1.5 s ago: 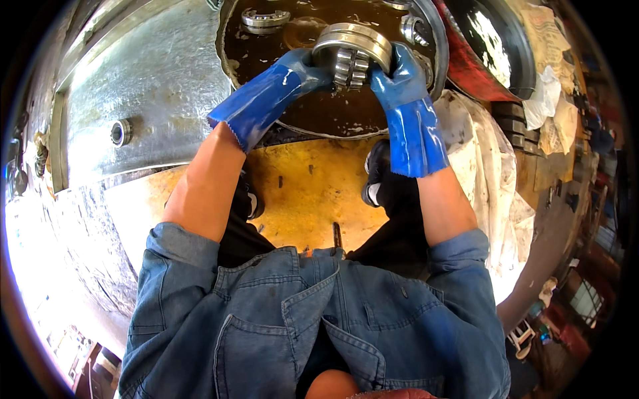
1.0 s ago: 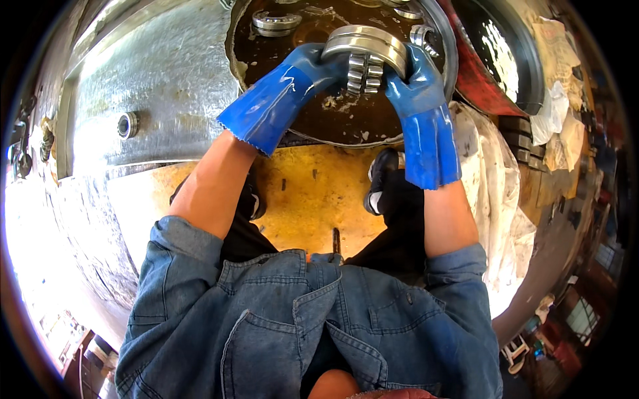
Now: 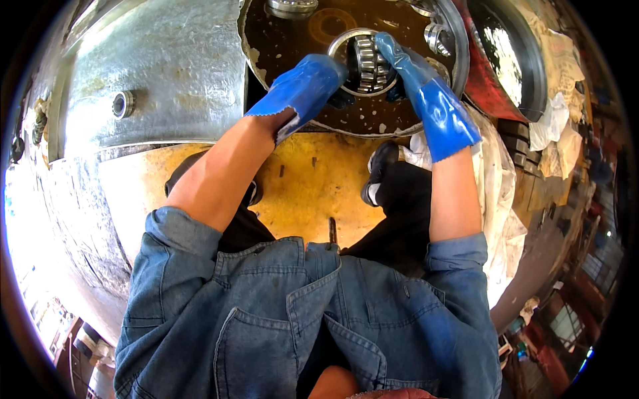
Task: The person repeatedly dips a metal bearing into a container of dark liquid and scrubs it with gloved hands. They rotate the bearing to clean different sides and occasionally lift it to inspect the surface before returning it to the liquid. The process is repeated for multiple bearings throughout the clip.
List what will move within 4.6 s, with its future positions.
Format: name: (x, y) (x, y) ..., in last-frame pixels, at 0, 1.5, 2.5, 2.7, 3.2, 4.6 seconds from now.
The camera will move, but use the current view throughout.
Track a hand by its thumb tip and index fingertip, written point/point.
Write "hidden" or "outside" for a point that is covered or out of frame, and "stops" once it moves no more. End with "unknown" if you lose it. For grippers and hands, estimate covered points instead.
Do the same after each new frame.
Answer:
large steel roller bearing: (363, 63) (361, 61) (349, 61) (352, 60) (352, 50) (347, 32)
left hand: (347, 83)/(344, 75) (344, 79)/(351, 92) (333, 83)/(341, 92) unknown
right hand: (399, 44)/(380, 43) (363, 57)/(383, 46) (375, 47)/(381, 41) (358, 53)/(368, 36) (355, 59)/(373, 22) (399, 34)/(403, 15)

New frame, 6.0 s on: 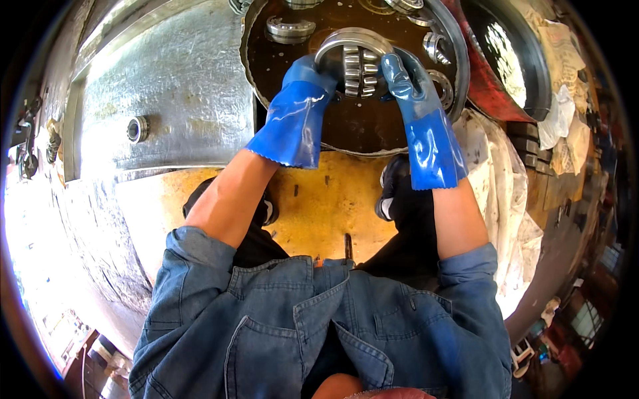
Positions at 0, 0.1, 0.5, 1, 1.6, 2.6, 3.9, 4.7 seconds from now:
large steel roller bearing: (354, 62) (357, 60) (356, 62) (350, 68) (357, 74) (357, 75) (353, 51) (355, 53)
left hand: (333, 71)/(327, 68) (334, 60)/(325, 55) (333, 64)/(324, 58) (328, 78)/(328, 79) (333, 81)/(331, 88) (340, 95)/(344, 99) (341, 71)/(349, 75) (353, 69)/(362, 71)
right hand: (376, 71)/(383, 54) (375, 72)/(380, 55) (353, 92)/(375, 50) (360, 91)/(371, 48) (358, 80)/(377, 48) (353, 78)/(370, 54) (362, 65)/(384, 33) (389, 56)/(391, 35)

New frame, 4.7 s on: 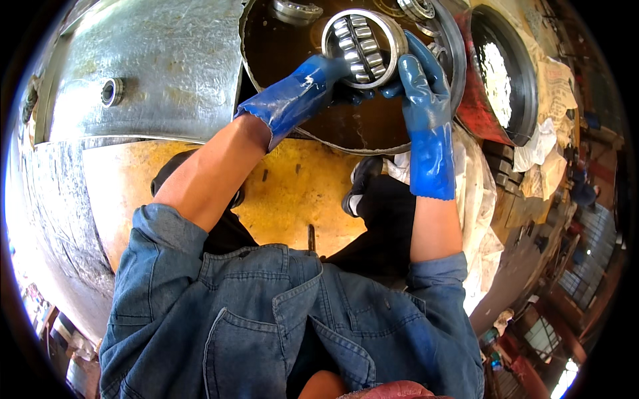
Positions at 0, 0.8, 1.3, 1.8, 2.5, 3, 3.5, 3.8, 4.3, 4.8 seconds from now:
large steel roller bearing: (363, 49) (356, 64) (353, 70) (363, 50) (361, 62) (357, 67) (359, 77) (356, 80) (357, 82) (355, 94)
left hand: (356, 64)/(363, 68) (333, 60)/(334, 50) (324, 64)/(318, 61) (336, 50)/(339, 41) (334, 55)/(331, 46) (329, 68)/(326, 46) (334, 76)/(329, 50) (330, 75)/(324, 57) (334, 69)/(332, 59) (333, 80)/(330, 70)
right hand: (400, 61)/(405, 40) (367, 90)/(378, 61) (372, 81)/(379, 62) (382, 72)/(391, 53) (380, 82)/(382, 60) (351, 88)/(373, 64) (371, 77)/(376, 69) (367, 83)/(371, 72) (372, 76)/(375, 76) (380, 73)/(379, 85)

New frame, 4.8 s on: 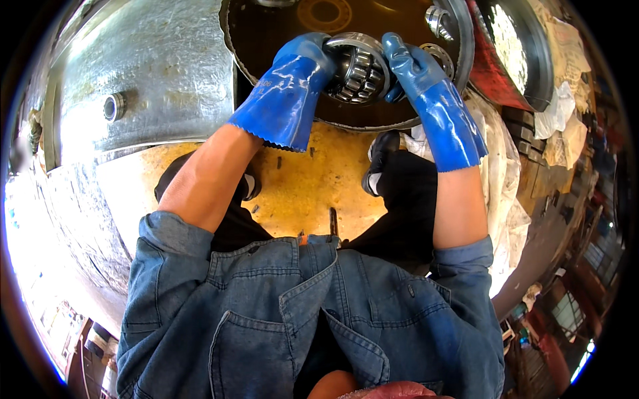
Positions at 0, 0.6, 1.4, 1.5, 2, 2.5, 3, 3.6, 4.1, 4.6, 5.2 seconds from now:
large steel roller bearing: (355, 68) (353, 65) (340, 72) (337, 80) (338, 67) hidden hidden (332, 78) (325, 80) (328, 78) hidden
left hand: (331, 57)/(326, 47) (331, 57)/(328, 44) (307, 41)/(310, 37) (294, 33)/(305, 21) (273, 9)/(283, 1) (284, 34)/(295, 10) outside outside (288, 2)/outside outside outside
right hand: (376, 42)/(381, 56) (388, 47)/(380, 44) (346, 80)/(358, 65) (342, 83)/(353, 68) (340, 79)/(349, 73) (344, 75)/(347, 65) (332, 70)/(339, 65) (329, 76)/(336, 73) (322, 77)/(329, 73) (333, 76)/(335, 71) (329, 70)/(332, 64)

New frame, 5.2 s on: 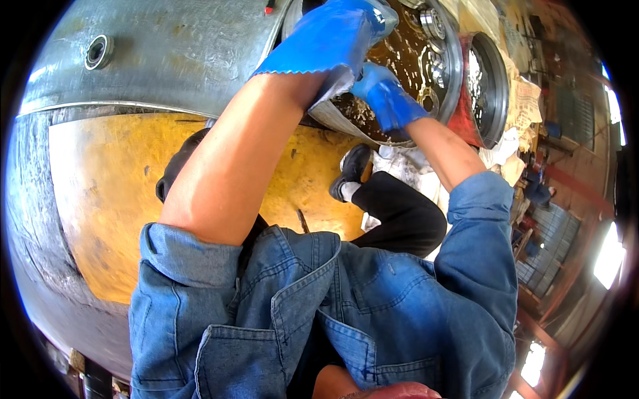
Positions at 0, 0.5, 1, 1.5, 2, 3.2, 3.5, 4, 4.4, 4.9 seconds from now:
large steel roller bearing: hidden hidden hidden hidden hidden (364, 79) (399, 71) (390, 74) (373, 74) (341, 83)
left hand: (386, 23)/(382, 20) (388, 23)/(384, 21) (386, 19)/(381, 18) (386, 18)/(381, 17) (388, 18)/(384, 18) (371, 33)/(376, 24) (382, 58)/(373, 44) (384, 61)/(374, 53) (379, 65)/(371, 49) (335, 73)/(341, 61)
right hand: (355, 87)/(355, 81) (359, 83)/(360, 79) (358, 85)/(354, 79) (360, 90)/(360, 79) (354, 85)/(355, 84) (369, 81)/(370, 81) (410, 87)/(404, 77) (394, 92)/(397, 76) (399, 88)/(393, 82) (378, 85)/(383, 72)

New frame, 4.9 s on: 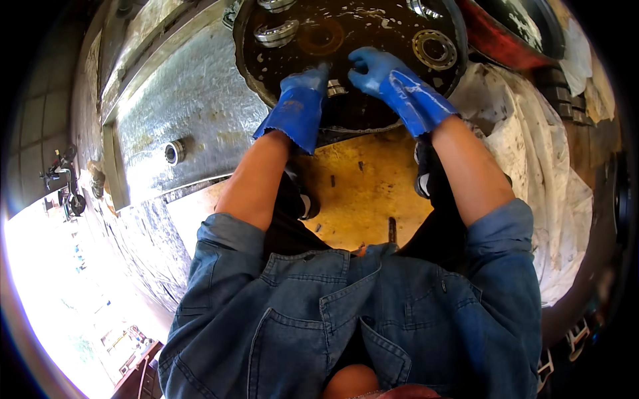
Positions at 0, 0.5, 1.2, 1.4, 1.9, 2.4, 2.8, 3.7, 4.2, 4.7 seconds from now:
left hand: (322, 86)/(324, 71) (325, 93)/(322, 69) (311, 77)/(302, 55) (306, 71)/(299, 49) (305, 70)/(294, 48) (298, 69)/(289, 46) (290, 58)/(286, 43) (279, 51)/(273, 34) (281, 55)/(272, 38) (278, 38)/(272, 30)
right hand: (352, 73)/(358, 55) (330, 97)/(329, 83) (341, 95)/(346, 89) (342, 99)/(345, 88) (349, 98)/(351, 93) (347, 96)/(354, 92) (349, 98)/(356, 95) (352, 92)/(360, 81) (346, 86)/(350, 78) (342, 90)/(348, 83)

